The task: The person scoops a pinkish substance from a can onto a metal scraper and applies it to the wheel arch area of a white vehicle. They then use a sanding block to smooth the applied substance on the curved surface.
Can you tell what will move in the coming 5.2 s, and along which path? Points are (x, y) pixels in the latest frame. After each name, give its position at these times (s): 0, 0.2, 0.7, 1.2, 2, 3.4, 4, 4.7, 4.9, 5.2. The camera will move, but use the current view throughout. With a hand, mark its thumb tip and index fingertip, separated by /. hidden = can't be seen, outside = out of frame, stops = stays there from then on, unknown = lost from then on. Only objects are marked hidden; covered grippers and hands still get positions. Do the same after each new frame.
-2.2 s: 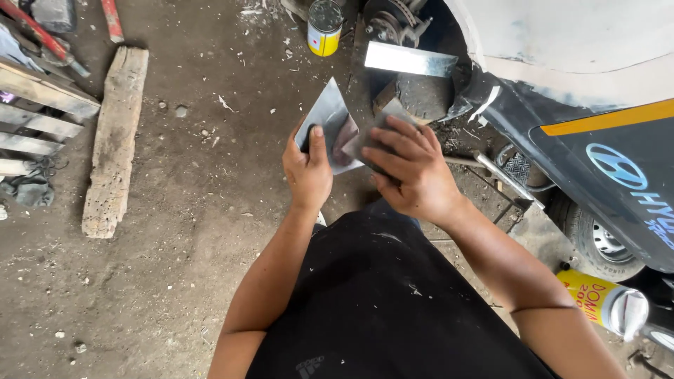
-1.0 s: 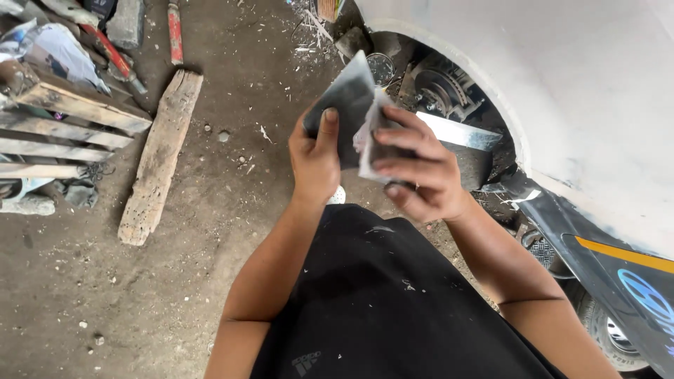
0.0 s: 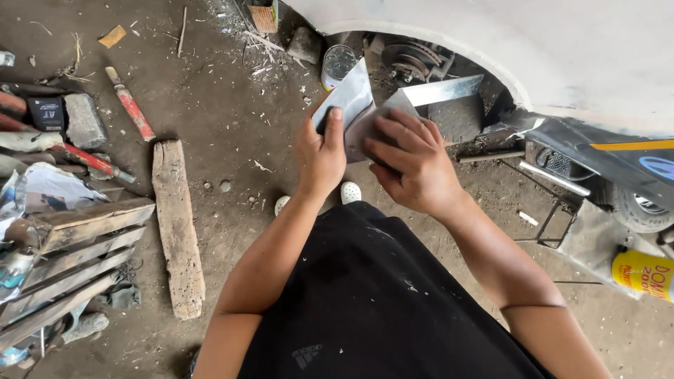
large pointed metal scraper: (348, 103) (348, 107) (361, 110) (406, 88) (382, 91) (402, 107) (392, 101) (399, 106) (409, 85) (412, 88)
small rectangular metal spreader: (384, 128) (384, 128) (432, 128) (439, 132) (431, 126) (447, 135) (445, 125) (453, 137) (465, 115) (454, 122)
left hand: (336, 112)/(331, 96) (336, 109)/(334, 96) (337, 102)/(351, 102) (393, 94)/(394, 73) (360, 78)/(372, 70) (382, 91)/(391, 80) (382, 94)/(382, 80) (382, 87)/(391, 80) (391, 88)/(400, 75) (393, 93)/(399, 92)
right hand: (379, 169)/(375, 142) (375, 166)/(367, 140) (419, 155)/(421, 122) (421, 176)/(419, 150) (430, 153)/(426, 125) (438, 170)/(440, 140) (416, 160)/(422, 132) (442, 159)/(442, 135) (430, 151)/(437, 123) (425, 167)/(429, 137)

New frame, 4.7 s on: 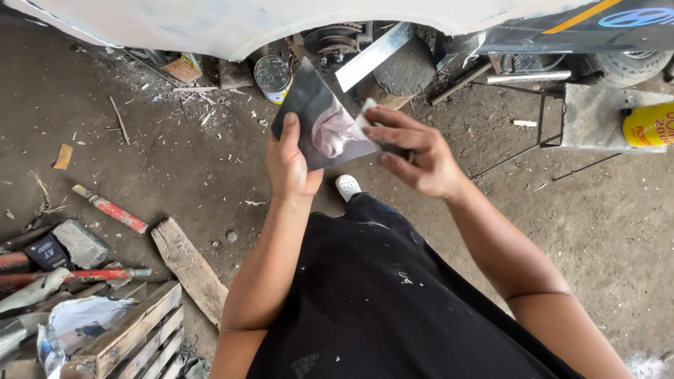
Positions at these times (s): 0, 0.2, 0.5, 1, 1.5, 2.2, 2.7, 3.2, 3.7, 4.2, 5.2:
large pointed metal scraper: (319, 121) (313, 101) (319, 101) (327, 109) (312, 114) (312, 102) (314, 131) (324, 118) (307, 113) (327, 117) (326, 103)
small rectangular metal spreader: (379, 131) (380, 104) (369, 122) (358, 120) (367, 122) (347, 122) (362, 146) (349, 143) (367, 119) (364, 136) (363, 127)
left hand: (291, 114)/(299, 100) (297, 115)/(301, 96) (303, 116)/(310, 109) (317, 130)/(311, 102) (283, 112)/(293, 98) (299, 116)/(294, 105) (286, 129)/(298, 113) (311, 131)/(309, 106) (274, 108)/(283, 93) (314, 120)/(312, 112) (315, 123)/(309, 101)
right hand: (382, 156)/(368, 135) (367, 152)/(358, 125) (366, 175)/(351, 151) (354, 168)/(339, 147) (380, 153)/(364, 128) (356, 167)/(344, 145) (370, 178)/(352, 150) (348, 186)/(333, 169) (377, 148)/(361, 126) (367, 170)/(354, 149) (365, 168)/(349, 143)

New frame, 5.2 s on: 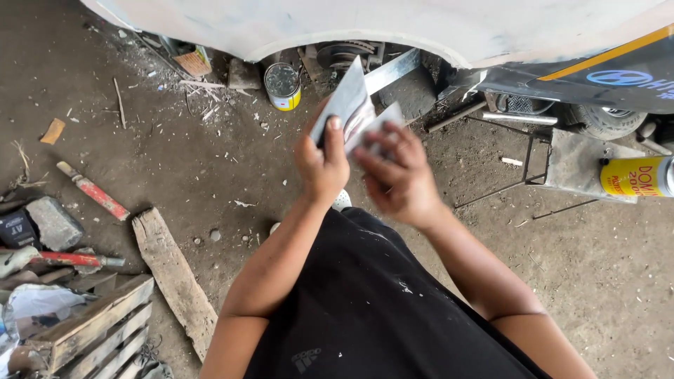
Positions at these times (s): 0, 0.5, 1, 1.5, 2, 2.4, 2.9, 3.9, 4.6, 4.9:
large pointed metal scraper: (348, 105) (324, 113) (355, 115) (346, 99) (334, 109) (370, 118) (340, 120) (335, 110) (353, 115) (340, 120)
small rectangular metal spreader: (379, 133) (393, 140) (381, 145) (393, 115) (403, 127) (387, 149) (400, 124) (376, 144) (374, 136) (377, 139)
left hand: (334, 122)/(332, 101) (300, 114)/(312, 100) (355, 134)/(356, 109) (327, 110)/(325, 96) (306, 105)/(317, 89) (356, 128)/(358, 103) (309, 110)/(317, 100) (322, 112)/(320, 100) (339, 128)/(341, 104) (324, 115)/(333, 102)
right hand: (374, 171)/(364, 145) (399, 164)/(386, 142) (380, 182)/(366, 164) (381, 160)/(373, 136) (410, 158)/(396, 133) (381, 182)/(368, 165) (388, 164)/(379, 140) (375, 180)/(365, 153) (365, 179)/(352, 162) (385, 186)/(371, 165)

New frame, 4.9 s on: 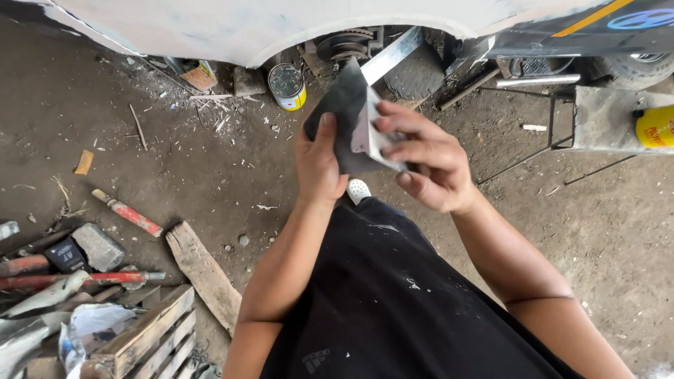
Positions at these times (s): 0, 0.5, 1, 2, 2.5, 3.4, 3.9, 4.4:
large pointed metal scraper: (345, 118) (305, 115) (330, 128) (366, 101) (433, 51) (402, 32) (352, 86) (314, 98)
small rectangular metal spreader: (384, 133) (372, 136) (371, 123) (427, 101) (466, 75) (437, 89) (433, 67) (381, 53)
left hand: (329, 115)/(336, 101) (288, 136)/(278, 113) (315, 149)/(325, 150) (344, 103)/(346, 92) (416, 55)/(415, 39) (391, 20)/(392, 20) (345, 78)/(347, 72) (305, 91)/(305, 85)
right hand: (399, 178)/(382, 160) (372, 181)/(355, 162) (368, 168)/(356, 143) (414, 139)/(416, 106) (456, 114)/(453, 89) (450, 96)/(440, 84) (440, 77)/(447, 59) (386, 61)/(425, 31)

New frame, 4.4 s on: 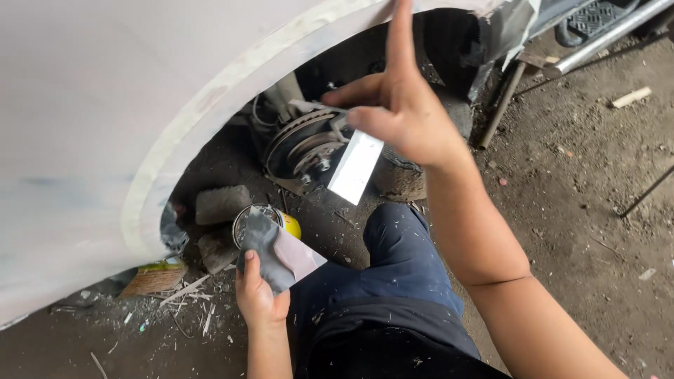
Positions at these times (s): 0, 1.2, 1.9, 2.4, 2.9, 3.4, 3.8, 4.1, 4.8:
large pointed metal scraper: (276, 251) outside (239, 298) (292, 249) (296, 242) (312, 210) (323, 161) (315, 157) (272, 189)
small rectangular metal spreader: (339, 108) (175, 294) (318, 227) (504, 62) (485, 40) (469, 63) (396, 175) (367, 179) (459, 37)
left hand: (250, 252)/(251, 236) outside (211, 305)/(217, 283) (268, 244)/(273, 228) (272, 238)/(274, 221) (288, 204)/(294, 185) (301, 162)/(298, 146) (304, 171)/(304, 161) (252, 193)/(247, 180)
right hand: (359, 116)/(413, 2) (189, 294)/(154, 241) (343, 219)/(315, 200) (496, 85)/(513, 51) (460, 47)/(492, 15) (442, 90)/(474, 52) (401, 197)/(384, 174) (369, 214)/(356, 188) (435, 49)/(465, 10)

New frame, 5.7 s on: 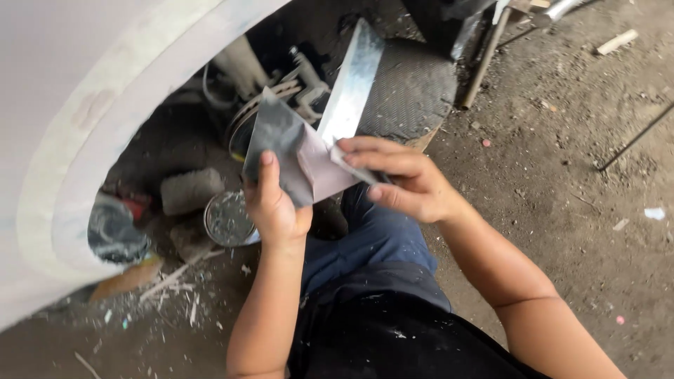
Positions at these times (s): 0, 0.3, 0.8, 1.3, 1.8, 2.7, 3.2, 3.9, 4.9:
large pointed metal scraper: (295, 153) (276, 153) (239, 180) (239, 176) (246, 169) (200, 183) (215, 187) (218, 185) (200, 199)
small rectangular metal spreader: (360, 168) (355, 148) (443, 5) outside (383, 18) (354, 86) outside (335, 39) (294, 10)
left hand: (266, 156)/(262, 134) (263, 166)/(261, 150) (216, 194)/(208, 180) (215, 188)/(206, 170) (218, 181)/(214, 160) (178, 199)/(172, 182) (188, 204)/(187, 186) (189, 200)/(190, 177) (171, 219)/(171, 193)
right hand: (373, 198)/(349, 167) (355, 196)/(343, 164) (413, 35)/outside (394, 28)/outside (349, 71)/(363, 21) (348, 136)/(334, 99) outside (319, 86)/(316, 38) (289, 47)/outside

